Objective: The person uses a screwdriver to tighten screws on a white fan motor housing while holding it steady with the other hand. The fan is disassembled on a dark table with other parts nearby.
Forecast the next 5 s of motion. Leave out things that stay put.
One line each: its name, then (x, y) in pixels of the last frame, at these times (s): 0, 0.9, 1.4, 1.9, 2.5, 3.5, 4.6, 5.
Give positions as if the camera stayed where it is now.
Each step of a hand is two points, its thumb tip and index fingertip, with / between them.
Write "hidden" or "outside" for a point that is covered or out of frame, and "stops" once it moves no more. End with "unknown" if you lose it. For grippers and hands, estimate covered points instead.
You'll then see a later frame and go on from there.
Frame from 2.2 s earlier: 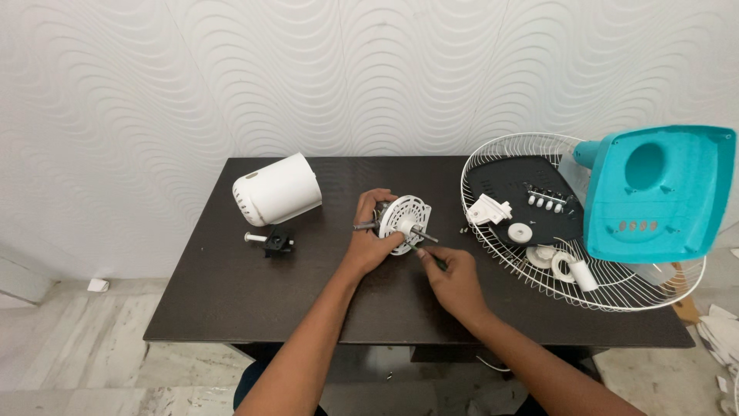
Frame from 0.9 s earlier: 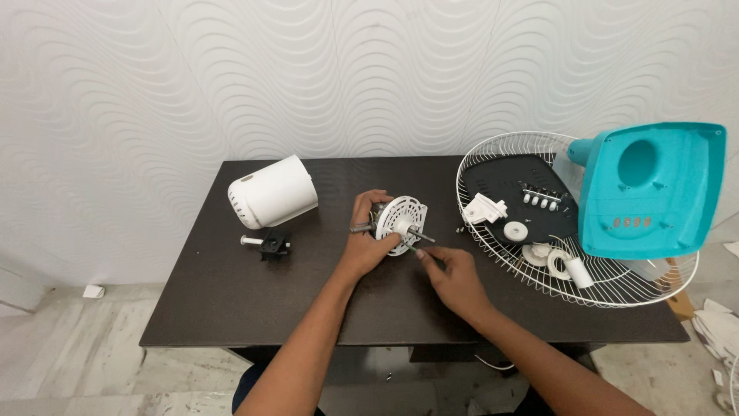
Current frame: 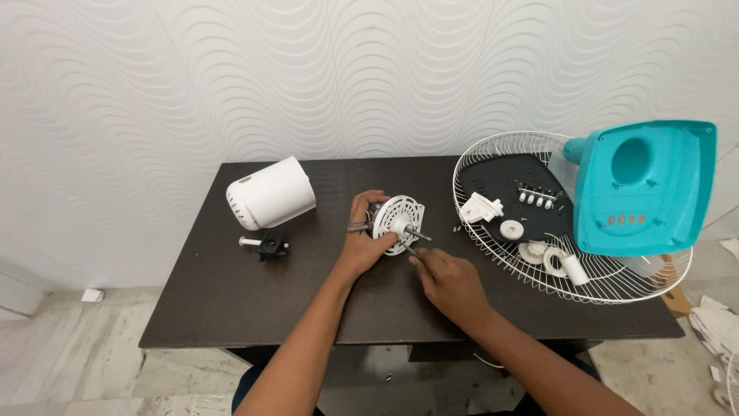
fan motor with white perforated plate: (395, 224) (396, 224) (395, 222) (395, 225) (378, 198) (381, 202) stops
green screwdriver: (417, 255) (414, 253) (425, 256) (434, 256) (440, 260) (436, 259) (438, 271) (438, 271)
left hand: (394, 232)/(388, 202) (396, 233)/(388, 201) (396, 232)/(385, 200) (393, 232)/(383, 201) (375, 214)/(371, 194) (399, 236)/(374, 193) (400, 236)/(377, 194) (401, 237)/(372, 189)
right hand: (413, 262)/(418, 254) (415, 264)/(418, 249) (415, 250)/(416, 248) (425, 251)/(424, 252) (436, 267)/(439, 249) (433, 267)/(439, 249) (451, 229)/(454, 231) (427, 234)/(420, 225)

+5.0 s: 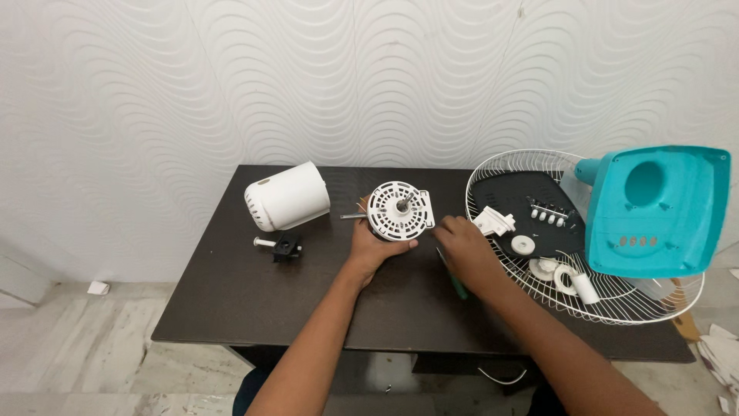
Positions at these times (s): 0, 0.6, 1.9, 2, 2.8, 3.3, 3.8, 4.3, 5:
small metal screw: hidden hidden hidden hidden (436, 246) (416, 222) (406, 233) stops
left hand: (416, 246)/(389, 197) (415, 249)/(391, 197) (383, 237)/(384, 202) (386, 237)/(387, 204) (390, 232)/(379, 199) (401, 233)/(389, 202) (413, 232)/(394, 201) (413, 237)/(397, 203) (411, 240)/(400, 204)
right hand: (440, 244)/(434, 235) (442, 245)/(437, 214) (450, 250)/(435, 232) (450, 244)/(436, 238) (434, 249)/(438, 242) (424, 235)/(422, 222) (409, 238)/(408, 230) stops

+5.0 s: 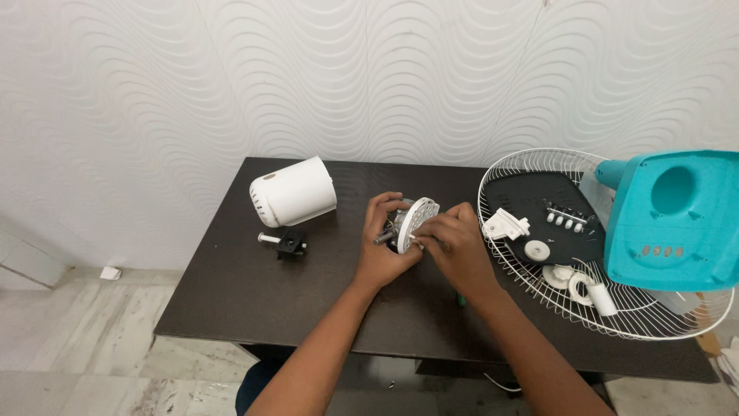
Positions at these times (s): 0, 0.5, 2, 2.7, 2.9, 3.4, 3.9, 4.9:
green screwdriver: (461, 297) (461, 297) (461, 297) hidden hidden hidden (459, 282) (448, 239)
right hand: (416, 243)/(415, 233) (413, 242)/(417, 233) (416, 241)/(418, 236) (416, 246)/(416, 237) (416, 245)/(420, 237) (413, 244)/(417, 227) (452, 296)/(468, 292) (464, 256)/(441, 234)

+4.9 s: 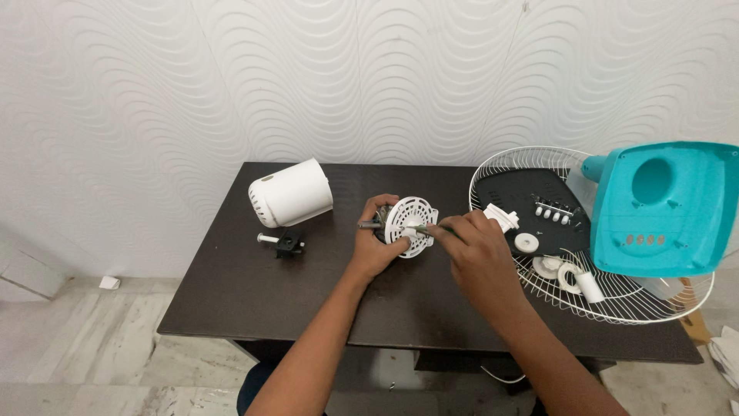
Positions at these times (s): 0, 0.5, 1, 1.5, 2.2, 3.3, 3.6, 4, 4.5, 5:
green screwdriver: (436, 229) (429, 230) (424, 232) (427, 234) (427, 253) stops
right hand: (454, 245)/(431, 225) (450, 247)/(429, 226) (426, 242)/(429, 229) (427, 243)/(442, 235) (426, 263)/(437, 254) (423, 268)/(439, 262) (427, 262)/(436, 248) (426, 264)/(439, 256) stops

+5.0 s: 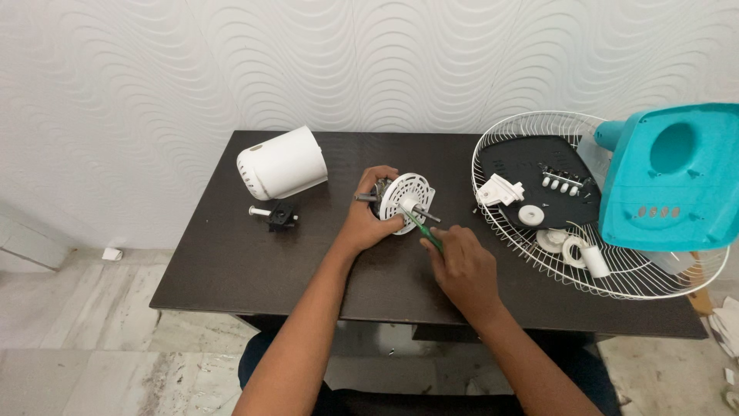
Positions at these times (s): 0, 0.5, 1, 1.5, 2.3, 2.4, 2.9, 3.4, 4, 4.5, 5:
fan motor with white perforated plate: (404, 203) (404, 203) (404, 202) (405, 203) (404, 203) (406, 203) (406, 204) (406, 202) (404, 202) (407, 204) (361, 178)
green screwdriver: (427, 233) (428, 234) (428, 233) (427, 231) (427, 231) (427, 231) (424, 231) (420, 227) (423, 225) (427, 228) (479, 217)
left hand: (401, 219)/(398, 182) (401, 216)/(397, 180) (401, 217)/(398, 181) (401, 217)/(398, 180) (402, 218)/(400, 181) (402, 218)/(400, 181) (403, 219)/(400, 181) (405, 218)/(400, 180) (405, 220)/(401, 183) (404, 218)/(399, 181) (336, 186)/(368, 160)
right hand: (426, 241)/(438, 231) (425, 241)/(439, 231) (426, 240)/(438, 230) (427, 240)/(438, 232) (426, 239)/(436, 228) (426, 241)/(436, 231) (425, 241)/(431, 228) (419, 238)/(427, 226) (432, 227)/(416, 239) (428, 238)/(438, 236) (479, 225)/(465, 233)

